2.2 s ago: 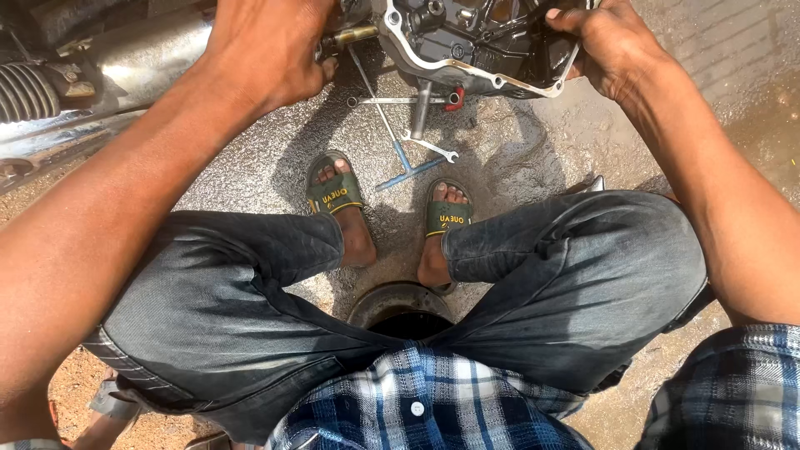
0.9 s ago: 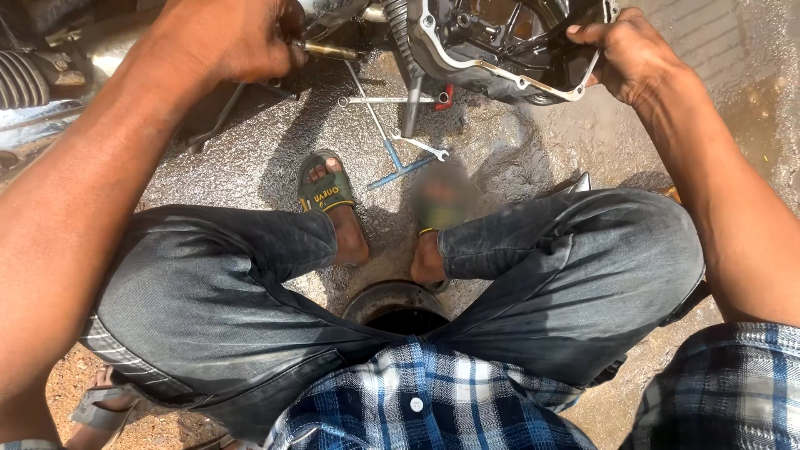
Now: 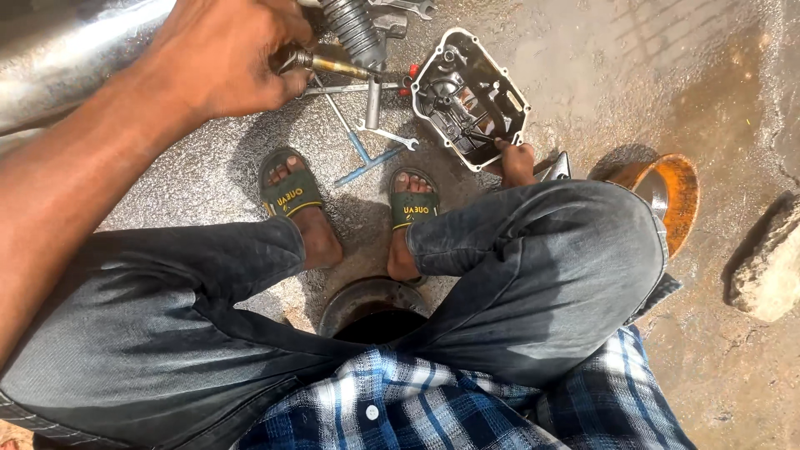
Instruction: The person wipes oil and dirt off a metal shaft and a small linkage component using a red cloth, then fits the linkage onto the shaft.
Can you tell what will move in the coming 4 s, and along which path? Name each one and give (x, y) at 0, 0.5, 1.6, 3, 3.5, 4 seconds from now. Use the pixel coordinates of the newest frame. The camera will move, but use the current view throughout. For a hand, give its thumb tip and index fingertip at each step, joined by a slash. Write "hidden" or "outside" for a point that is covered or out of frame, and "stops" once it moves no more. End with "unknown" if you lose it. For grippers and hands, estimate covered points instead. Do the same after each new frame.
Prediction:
metal engine cover with black interior: (470, 100) (460, 127) stops
metal shaft with spring and linkage arm: (328, 64) (335, 55) (422, 27) (420, 30) (420, 28) (416, 12)
left hand: (294, 84)/(299, 44) (305, 74)/(312, 31) (379, 57)/outside (362, 62)/outside (367, 41)/outside (382, 43)/outside
right hand: (501, 139)/(503, 144) (506, 141)/(521, 138) (440, 57)/(445, 21) (428, 50)/(458, 19) (424, 52)/(453, 20) (427, 36)/outside

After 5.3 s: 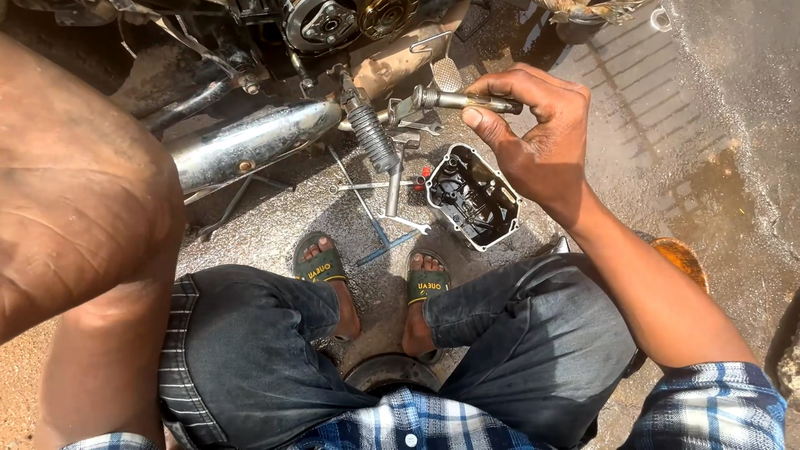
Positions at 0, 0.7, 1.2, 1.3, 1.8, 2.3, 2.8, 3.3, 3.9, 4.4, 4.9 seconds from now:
metal shaft with spring and linkage arm: (454, 100) (447, 102) (439, 105) (438, 106) (435, 100) (426, 113) (431, 115) (428, 111) (419, 118) (430, 94) (435, 92)
red cloth: hidden hidden hidden hidden hidden hidden hidden (10, 257) (367, 131) (391, 137) (397, 140)
left hand: (44, 134)/outside outside outside outside outside outside outside (36, 284)/(43, 251) (356, 121)/(388, 78) (394, 112)/(398, 79) (394, 110)/(402, 72)
right hand: (462, 112)/(472, 93) (453, 114)/(467, 94) (450, 116)/(458, 100) (448, 116)/(458, 101) (444, 108)/(456, 95) (435, 122)/(442, 107) (437, 122)/(444, 109) (435, 122)/(446, 105) (426, 124)/(443, 105) (434, 105)/(459, 87) (443, 101)/(471, 81)

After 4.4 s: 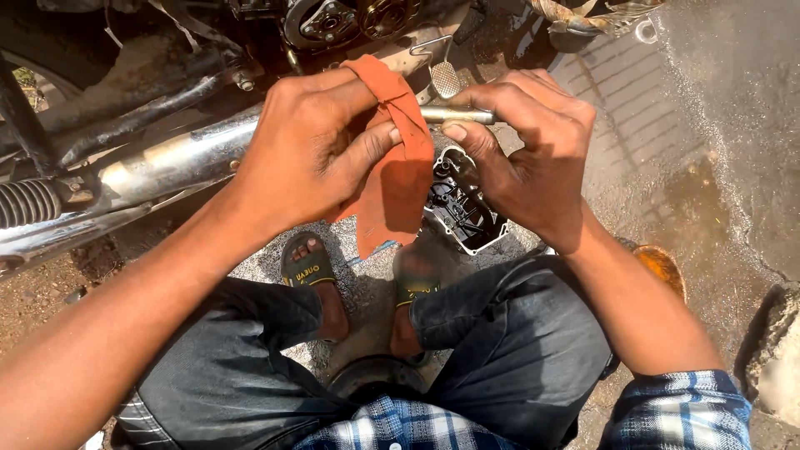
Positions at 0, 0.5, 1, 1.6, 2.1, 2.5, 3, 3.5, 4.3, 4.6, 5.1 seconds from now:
metal shaft with spring and linkage arm: (435, 114) (440, 113) (444, 115) (448, 106) (458, 86) (463, 55) (440, 67) (410, 35) (417, 47) (399, 64) (402, 107)
red cloth: (394, 156) (399, 161) (397, 158) (400, 140) (340, 128) (440, 170) (430, 146) (411, 169) (407, 163) (438, 128) (432, 140)
left hand: (397, 131)/(402, 98) (397, 130)/(407, 93) (384, 98)/(394, 87) (402, 120)/(410, 95) (302, 53)/(309, 36) (421, 118)/(438, 87) (447, 108)/(442, 67) (413, 65)/(429, 69) (428, 76)/(412, 68) (426, 85)/(425, 88) (431, 109)/(434, 124)
right hand: (439, 126)/(464, 107) (448, 123)/(477, 102) (434, 134)/(461, 106) (451, 117)/(472, 100) (470, 98)/(484, 80) (488, 72)/(471, 75) (471, 82)/(435, 84) (427, 117)/(410, 125) (408, 145)/(396, 123) (455, 85)/(441, 82) (417, 134)/(420, 71)

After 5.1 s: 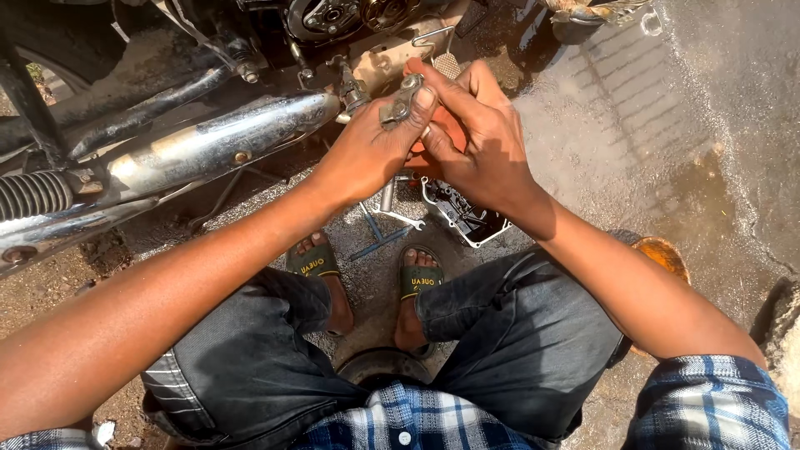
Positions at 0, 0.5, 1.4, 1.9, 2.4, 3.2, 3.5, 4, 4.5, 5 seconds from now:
metal shaft with spring and linkage arm: (404, 100) (466, 70) (389, 118) (400, 157) (401, 158) (427, 129) (434, 113) (390, 83) (404, 126) (421, 137)
red cloth: (434, 131) (455, 162) (431, 171) (475, 188) (431, 144) (452, 136) (451, 142) (485, 100) (439, 118) (449, 144)
left hand: (432, 101)/(435, 117) (462, 159)/(439, 134) (399, 131)/(402, 111) (400, 120)/(409, 113) (408, 144)/(433, 141) (437, 151)/(409, 177) (442, 126)/(417, 170) (407, 93)/(391, 126) (399, 145)/(383, 135) (391, 149)/(371, 143)
right hand: (419, 126)/(420, 64) (454, 79)/(446, 110) (423, 161)/(424, 154) (489, 165)/(484, 141) (411, 163)/(416, 89) (447, 104)/(453, 84) (449, 90)/(462, 51) (501, 65)/(543, 39) (437, 123)/(430, 80) (452, 139)/(444, 112)

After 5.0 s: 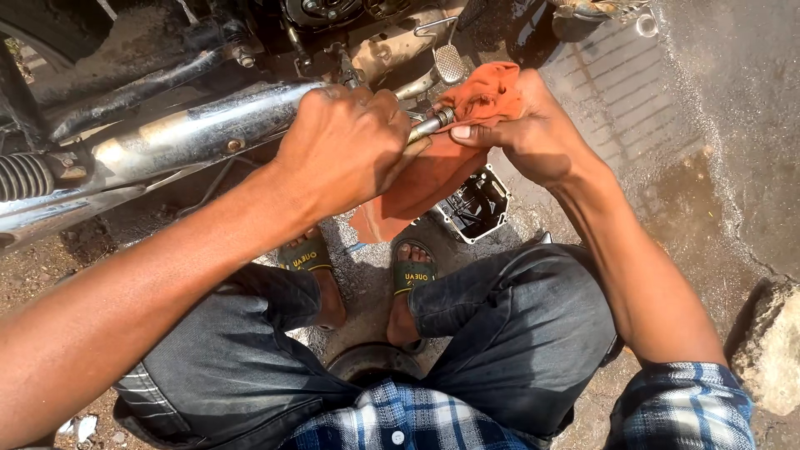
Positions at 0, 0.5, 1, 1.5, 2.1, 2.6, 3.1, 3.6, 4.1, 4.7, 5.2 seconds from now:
metal shaft with spring and linkage arm: (424, 129) (422, 134) (401, 137) (372, 78) (338, 40) (406, 104) (396, 97) (350, 49) (365, 51) (429, 159) (438, 173)
red cloth: (452, 138) (467, 132) (449, 130) (414, 166) (376, 205) (447, 133) (446, 137) (383, 239) (412, 224) (469, 225) (487, 238)
left hand: (392, 141)/(372, 133) (404, 146)/(372, 131) (387, 139)/(362, 128) (371, 100)/(335, 84) (341, 63)/(304, 67) (401, 128)/(361, 120) (388, 114)/(350, 111) (357, 67)/(315, 63) (374, 75)/(345, 57) (414, 177)/(385, 152) (446, 197)/(463, 155)
right hand: (457, 132)/(449, 105) (466, 112)/(465, 111) (447, 115)/(450, 65) (437, 159)/(413, 137) (422, 204)/(393, 166) (443, 120)/(477, 101) (475, 110)/(472, 94) (432, 249)/(391, 159) (436, 249)/(391, 225) (474, 188)/(490, 141) (468, 198)/(464, 171)

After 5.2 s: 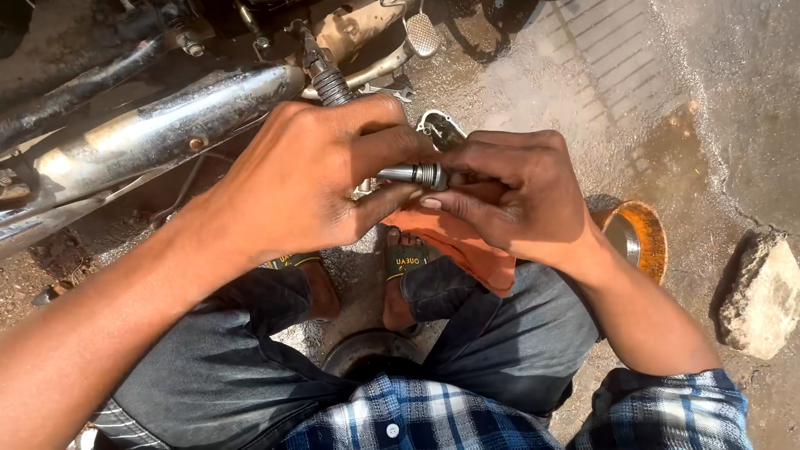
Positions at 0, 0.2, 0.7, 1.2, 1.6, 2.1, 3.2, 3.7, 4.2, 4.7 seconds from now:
red cloth: (462, 240) (460, 241) (459, 237) (440, 244) (442, 245) (441, 248) (448, 244) (433, 230) (437, 228) (443, 237)
left hand: (414, 201)/(429, 155) (412, 202)/(423, 161) (393, 196)/(391, 171) (438, 209)/(405, 167) (442, 205)/(413, 168) (440, 211)/(415, 167) (444, 228)/(410, 191) (429, 208)/(415, 173) (416, 197)/(417, 155) (417, 180)/(409, 154)
right hand: (441, 198)/(433, 170) (438, 202)/(429, 170) (444, 211)/(442, 169) (448, 207)/(448, 195) (452, 196)/(454, 179) (451, 197)/(444, 172) (455, 185)/(438, 162) (449, 184)/(445, 145) (447, 179)/(452, 165) (445, 181)/(439, 163)

